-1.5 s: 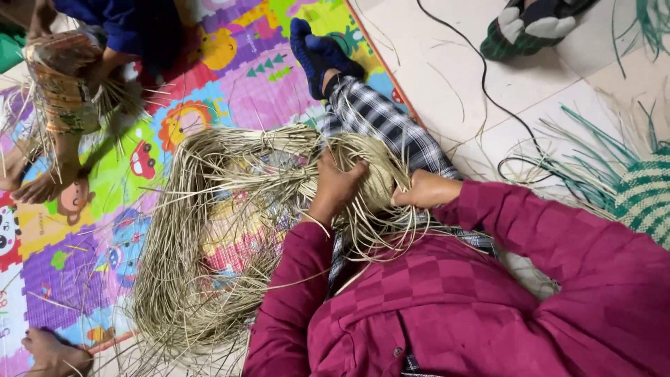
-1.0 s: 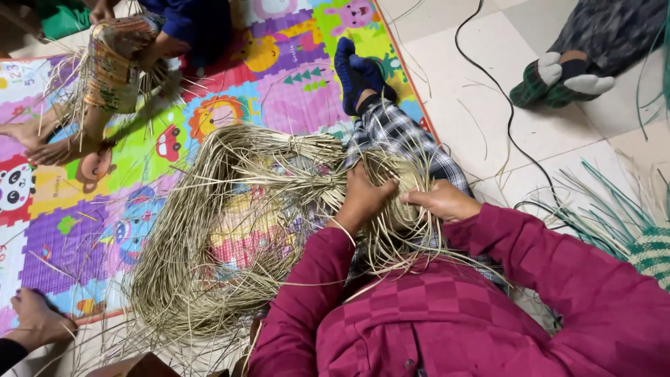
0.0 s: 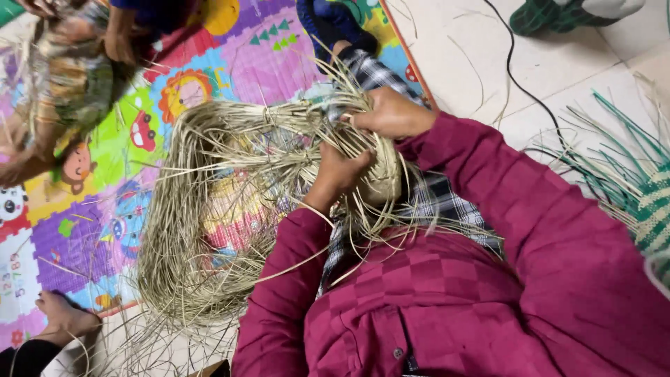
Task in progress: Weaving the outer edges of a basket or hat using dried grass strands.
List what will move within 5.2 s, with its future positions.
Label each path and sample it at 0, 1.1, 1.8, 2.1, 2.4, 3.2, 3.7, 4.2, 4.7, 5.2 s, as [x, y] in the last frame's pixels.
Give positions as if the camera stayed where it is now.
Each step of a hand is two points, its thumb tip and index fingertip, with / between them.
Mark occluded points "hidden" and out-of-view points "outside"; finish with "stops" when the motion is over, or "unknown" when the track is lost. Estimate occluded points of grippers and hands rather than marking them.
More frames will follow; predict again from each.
partly woven straw basket: [372, 165] [371, 168] [367, 169] [368, 164] [363, 164] [374, 168] [369, 174] [370, 174] [370, 173] [366, 183]
left hand: [377, 158]/[345, 146] [383, 155]/[349, 128] [379, 152]/[347, 128] [374, 149]/[347, 132] [372, 148]/[341, 124] [369, 165]/[351, 145] [369, 165]/[345, 136] [372, 160]/[337, 132] [361, 158]/[344, 140] [365, 173]/[349, 155]
right hand: [352, 126]/[361, 130] [371, 151]/[377, 149] [367, 151]/[372, 144] [360, 142]/[362, 138] [354, 144]/[357, 138] [396, 167]/[388, 153] [397, 169]/[408, 176] [363, 145]/[374, 135] [380, 154]/[387, 156] [379, 160]/[374, 161]

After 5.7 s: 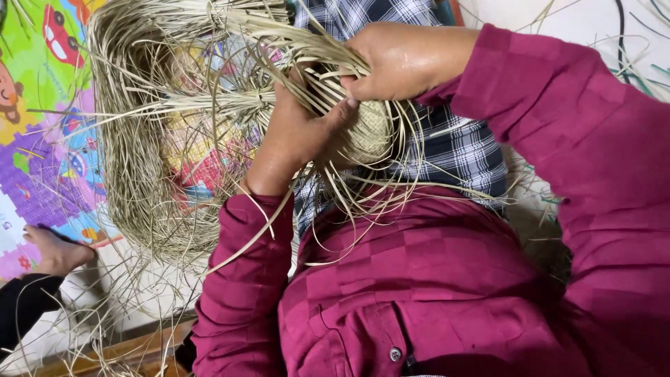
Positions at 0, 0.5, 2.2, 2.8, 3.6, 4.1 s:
partly woven straw basket: [356, 115] [351, 100] [345, 78] [347, 88] [329, 88] [337, 94]
left hand: [356, 104]/[329, 71] [346, 88]/[320, 52] [354, 63]/[318, 45] [339, 45]/[318, 41] [212, 78]/[210, 84] [315, 114]/[308, 109]
right hand: [353, 87]/[360, 89] [344, 68]/[343, 62] [355, 171]/[337, 158] [369, 128]/[366, 59] [357, 133]/[363, 66] [357, 135]/[363, 68]

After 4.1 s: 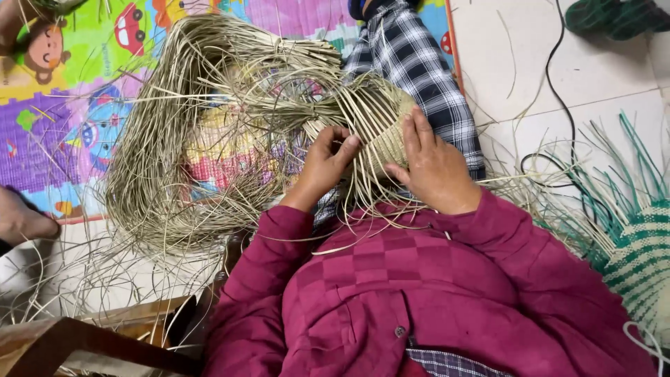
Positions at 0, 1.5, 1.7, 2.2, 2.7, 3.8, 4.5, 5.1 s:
partly woven straw basket: [382, 131] [384, 129] [388, 129] [386, 134] [385, 128] [393, 128] [394, 122] [389, 124]
left hand: [361, 140]/[352, 139] [369, 124]/[347, 118] [383, 120]/[361, 119] [391, 152]/[368, 150] [406, 150]/[372, 126] [393, 153]/[364, 122] [414, 191]/[405, 126] [419, 185]/[411, 130]
right hand: [389, 165]/[408, 116] [420, 118]/[422, 101] [408, 104]/[414, 99] [413, 134]/[418, 108] [408, 137]/[414, 106] [415, 132]/[427, 105] [412, 128]/[426, 100] [412, 125]/[410, 126]

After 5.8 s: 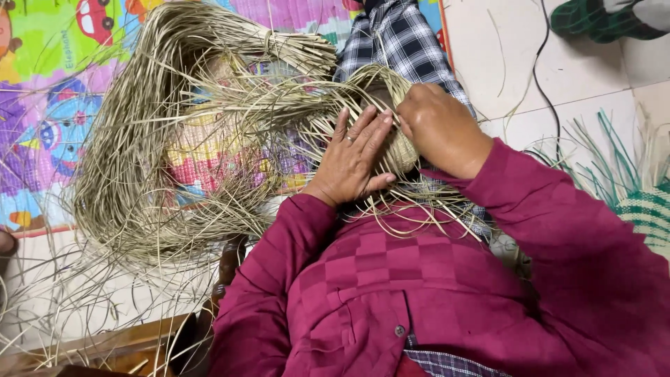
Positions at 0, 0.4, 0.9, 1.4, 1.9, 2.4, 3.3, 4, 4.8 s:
partly woven straw basket: [384, 124] [385, 126] [392, 130] [395, 129] [395, 128] [397, 127] [395, 126] [394, 128] [400, 126]
left hand: [398, 181]/[392, 120] [395, 168]/[395, 115] [398, 149]/[401, 113] [389, 138]/[401, 109] [388, 138]/[402, 109] [392, 143]/[401, 118] [388, 137]/[396, 114] stops
right hand: [403, 118]/[412, 123] [405, 115]/[415, 121] [418, 121]/[417, 118] [417, 120]/[420, 119] [416, 122]/[420, 119] [409, 119]/[418, 119] [275, 290]/[287, 282] [423, 113]/[422, 108] [422, 123]/[422, 106]

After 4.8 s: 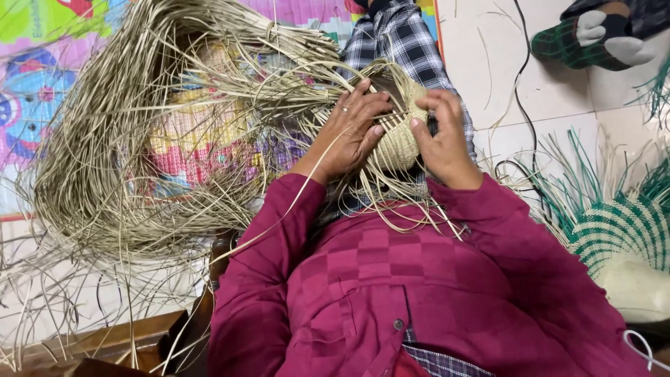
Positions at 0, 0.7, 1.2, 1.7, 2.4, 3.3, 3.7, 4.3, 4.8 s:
left hand: [382, 129]/[392, 106] [382, 132]/[401, 109] [381, 132]/[397, 109] [381, 131]/[398, 107] [380, 135]/[381, 105] [347, 159]/[343, 167] [352, 156]/[346, 164] [360, 157]/[357, 166] [364, 165]/[361, 173]
right hand: [416, 118]/[416, 102] [432, 149]/[437, 153] [418, 103]/[421, 94] [409, 114]/[409, 93] [401, 106]/[405, 93] [389, 113]/[403, 95] [389, 117]/[416, 77] [398, 109]/[420, 75] [397, 113]/[408, 88]

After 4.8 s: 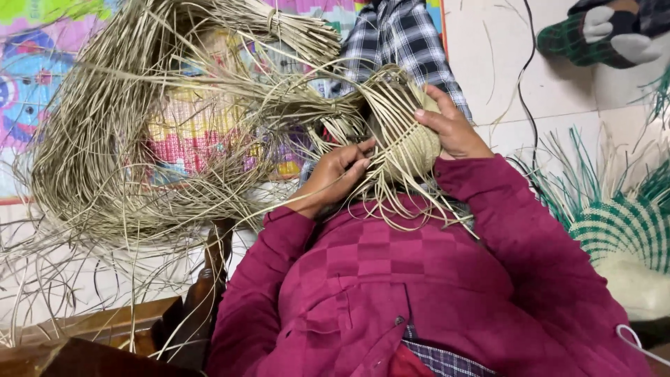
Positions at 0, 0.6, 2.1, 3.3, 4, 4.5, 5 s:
left hand: [368, 164]/[366, 172] [369, 171]/[354, 180] [366, 157]/[365, 156] [372, 153]/[372, 147] [376, 157]/[377, 154] [379, 156]/[378, 154] [384, 155]/[380, 156]
right hand: [405, 112]/[416, 86] [389, 147]/[414, 121] [372, 145]/[391, 118] [379, 145]/[383, 139] [375, 134]/[385, 129] [373, 129]/[380, 127] [374, 129]/[377, 128]

